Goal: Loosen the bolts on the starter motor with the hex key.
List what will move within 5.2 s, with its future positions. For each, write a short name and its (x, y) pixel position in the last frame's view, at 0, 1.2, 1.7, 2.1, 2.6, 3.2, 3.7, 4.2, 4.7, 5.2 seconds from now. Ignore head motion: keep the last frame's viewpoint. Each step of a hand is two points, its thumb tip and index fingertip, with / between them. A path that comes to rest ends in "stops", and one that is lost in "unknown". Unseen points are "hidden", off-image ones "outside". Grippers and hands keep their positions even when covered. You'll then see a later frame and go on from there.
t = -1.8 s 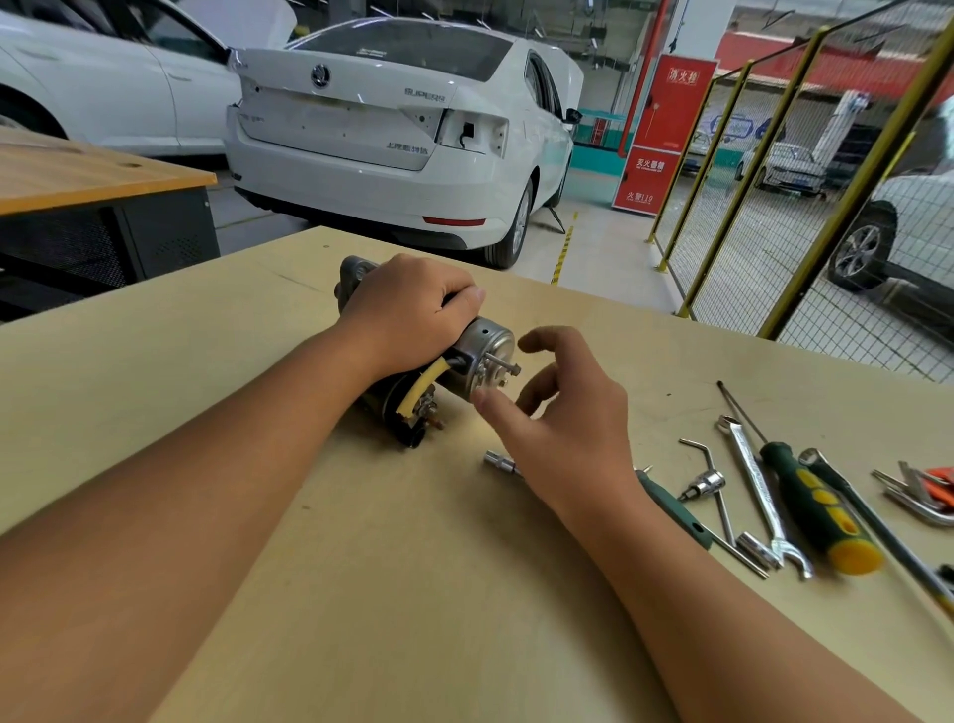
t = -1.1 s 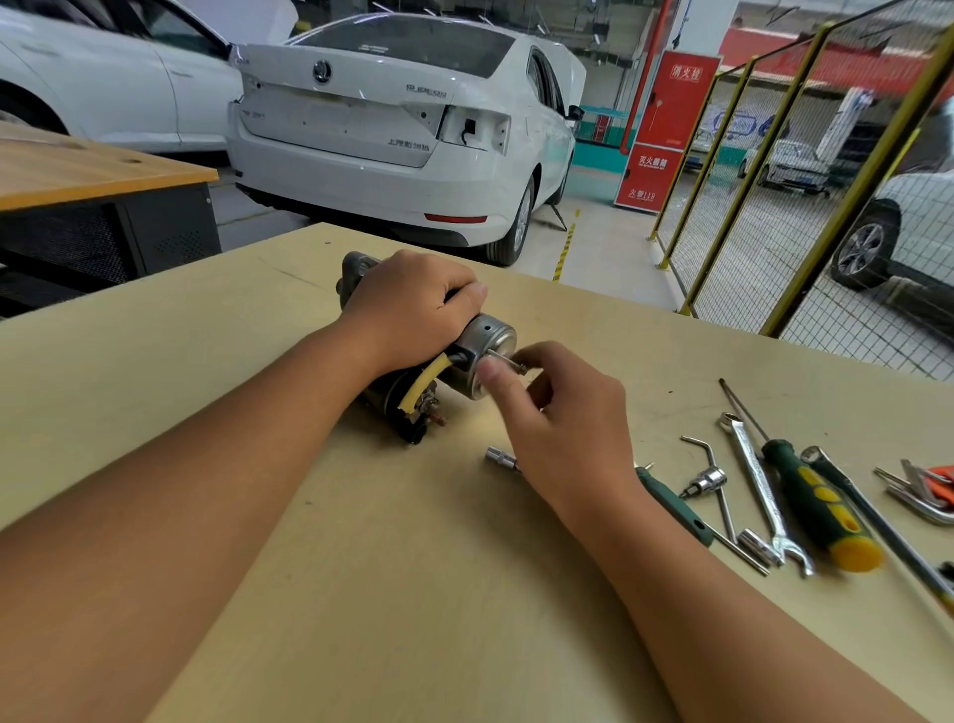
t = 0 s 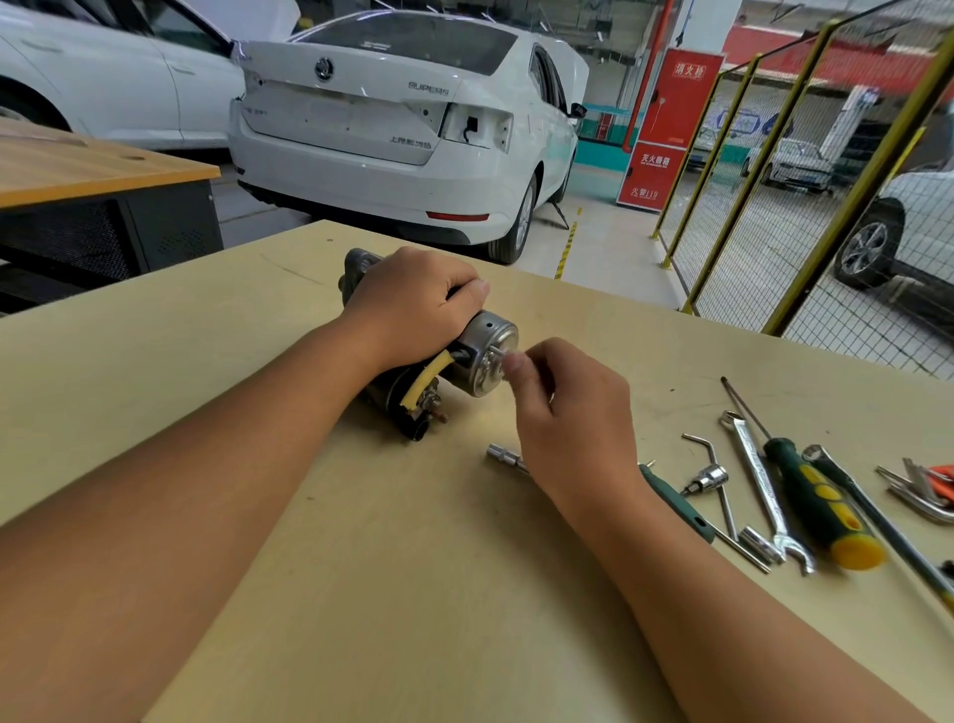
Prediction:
right hand: (511, 354)/(524, 383) (509, 355)/(514, 376) (482, 380)/(509, 359) (500, 354)/(511, 380) (486, 375)/(513, 346) (492, 373)/(517, 353) (510, 348)/(510, 380) (495, 366)/(516, 357) (507, 349)/(510, 378) (506, 365)/(509, 356)

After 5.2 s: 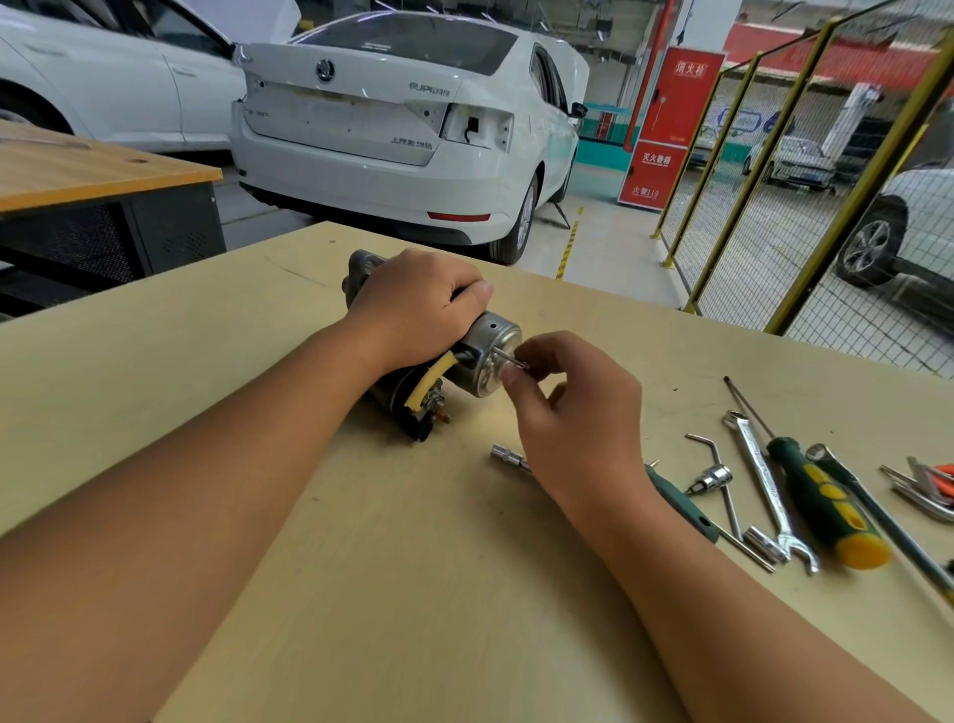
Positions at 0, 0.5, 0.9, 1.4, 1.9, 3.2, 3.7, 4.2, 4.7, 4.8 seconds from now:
right hand: (509, 366)/(512, 357) (495, 356)/(504, 369) (515, 351)/(520, 378) (492, 364)/(514, 365) (493, 381)/(524, 341) (491, 366)/(505, 359) (510, 370)/(517, 368) (499, 362)/(515, 355) (514, 372)/(525, 371) (507, 382)/(534, 356)

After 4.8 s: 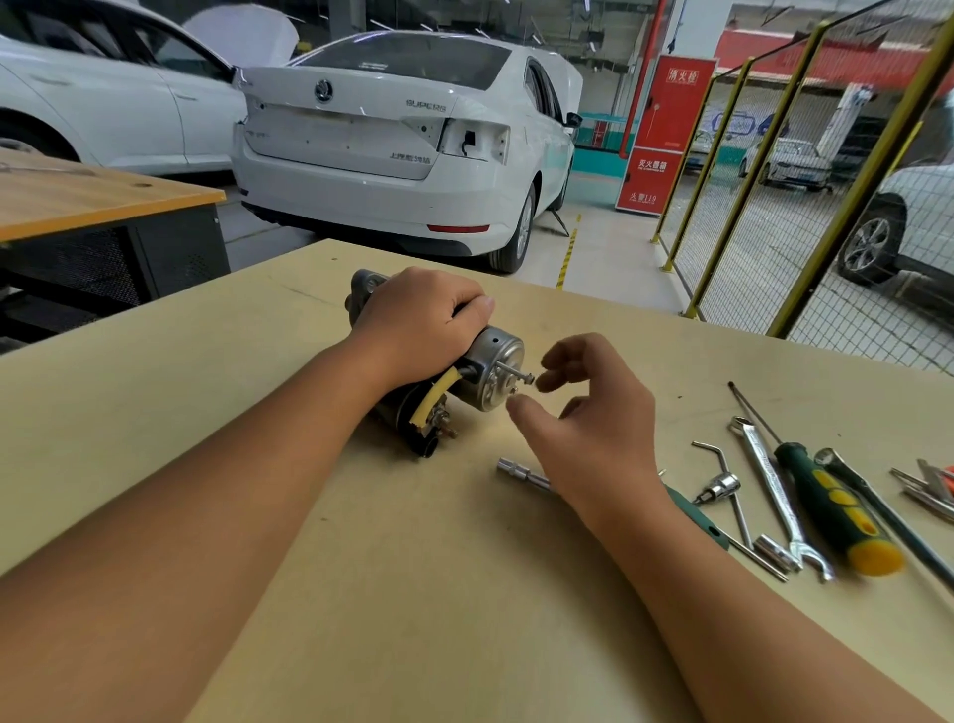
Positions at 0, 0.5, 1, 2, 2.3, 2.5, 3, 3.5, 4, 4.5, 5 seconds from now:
left hand: (488, 294)/(464, 332) (488, 294)/(468, 330) (488, 294)/(467, 331) (485, 295)/(461, 334) (486, 295)/(460, 334) (485, 295)/(463, 333) (486, 295)/(462, 334) (486, 296)/(468, 332) (487, 295)/(469, 334) (486, 285)/(470, 326) (499, 292)/(484, 325)
right hand: (512, 396)/(537, 369) (509, 367)/(519, 390) (493, 398)/(526, 365) (506, 371)/(525, 374) (492, 390)/(524, 366) (521, 371)/(529, 385) (517, 364)/(525, 392) (504, 382)/(524, 372) (522, 366)/(532, 402) (510, 371)/(526, 354) (536, 354)/(534, 376)

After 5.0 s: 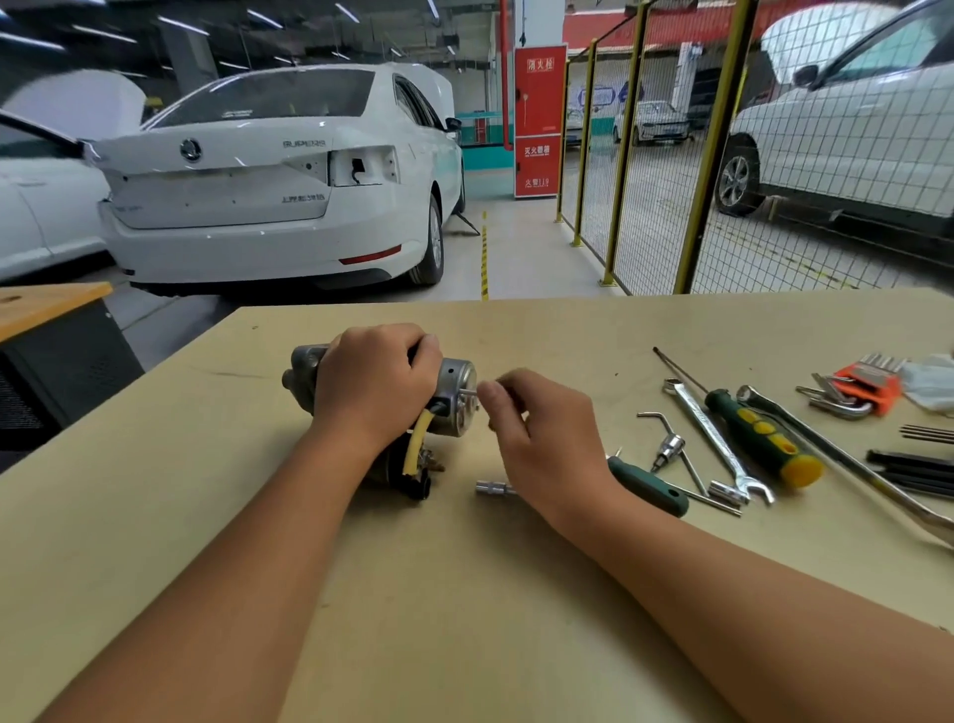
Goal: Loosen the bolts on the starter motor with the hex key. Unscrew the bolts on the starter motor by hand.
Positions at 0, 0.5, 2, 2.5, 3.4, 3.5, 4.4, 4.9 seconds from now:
starter motor: (389, 408) (393, 412) (386, 416) (386, 415) (361, 416) (362, 418) (373, 415) (371, 415)
long metal bolt: (470, 392) (479, 392) (486, 411) (492, 412) (472, 428) (463, 428) hidden hidden
long metal bolt: hidden hidden (470, 410) (470, 410) (470, 410) (470, 410) (453, 423) (452, 419)
left hand: (430, 332)/(425, 366) (431, 330)/(430, 361) (419, 334)/(424, 354) (416, 334)/(421, 351) (389, 340)/(394, 371) (392, 341)/(398, 373) (407, 343)/(415, 362) (407, 344)/(416, 362)
right hand: (480, 383)/(484, 402) (466, 413)/(474, 384) (534, 384)/(535, 415) (531, 365)/(554, 412) (496, 395)/(538, 420) (488, 410)/(533, 427) (457, 406)/(476, 437) (460, 419)/(474, 453)

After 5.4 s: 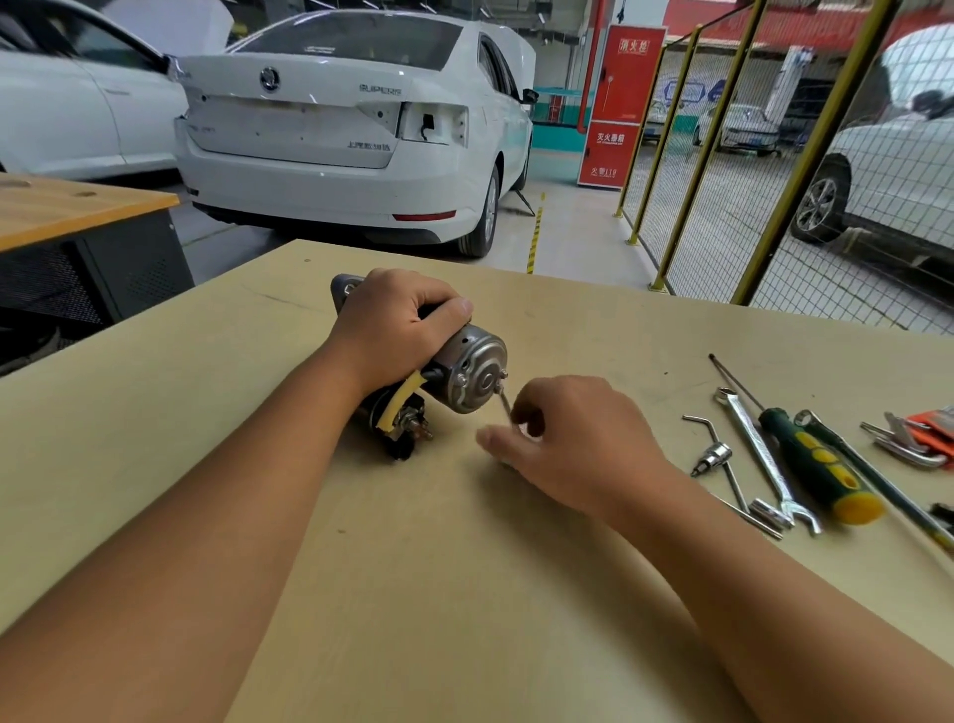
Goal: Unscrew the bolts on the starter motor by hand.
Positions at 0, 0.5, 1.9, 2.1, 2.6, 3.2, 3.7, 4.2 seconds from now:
long metal bolt: (498, 388) (498, 388) (491, 403) (494, 405) stops
chrome socket with extension bar: hidden hidden (515, 438) (500, 418) stops
left hand: (465, 296)/(468, 319) (466, 302)/(470, 323) (464, 312)/(468, 332) (467, 313)/(470, 333) (471, 316)/(473, 335) (465, 312)/(470, 333) stops
right hand: (480, 429)/(514, 426) (525, 379)/(552, 399) (496, 415)/(490, 440) (494, 414)/(501, 442) (496, 413)/(514, 420) (494, 411)/(510, 420) (508, 405)/(518, 436) (501, 407)/(515, 422)

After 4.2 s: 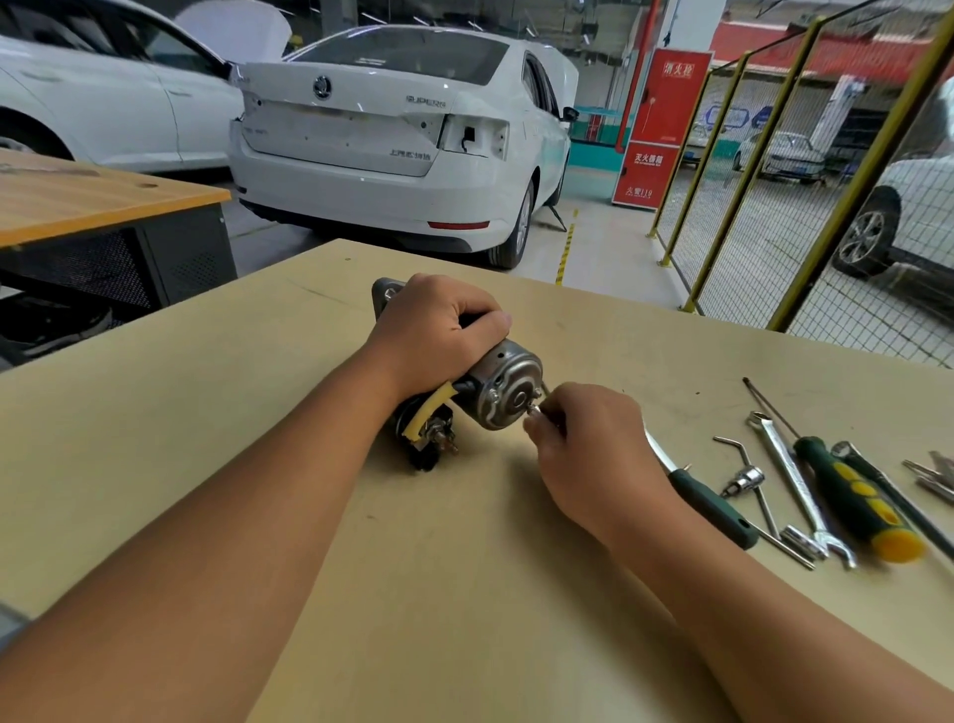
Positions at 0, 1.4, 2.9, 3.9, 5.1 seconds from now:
chrome socket with extension bar: (535, 413) (538, 469) stops
right hand: (531, 410)/(544, 427) (534, 403)/(533, 412) (528, 405)/(522, 424) (527, 409)/(531, 415) (528, 409)/(529, 416)

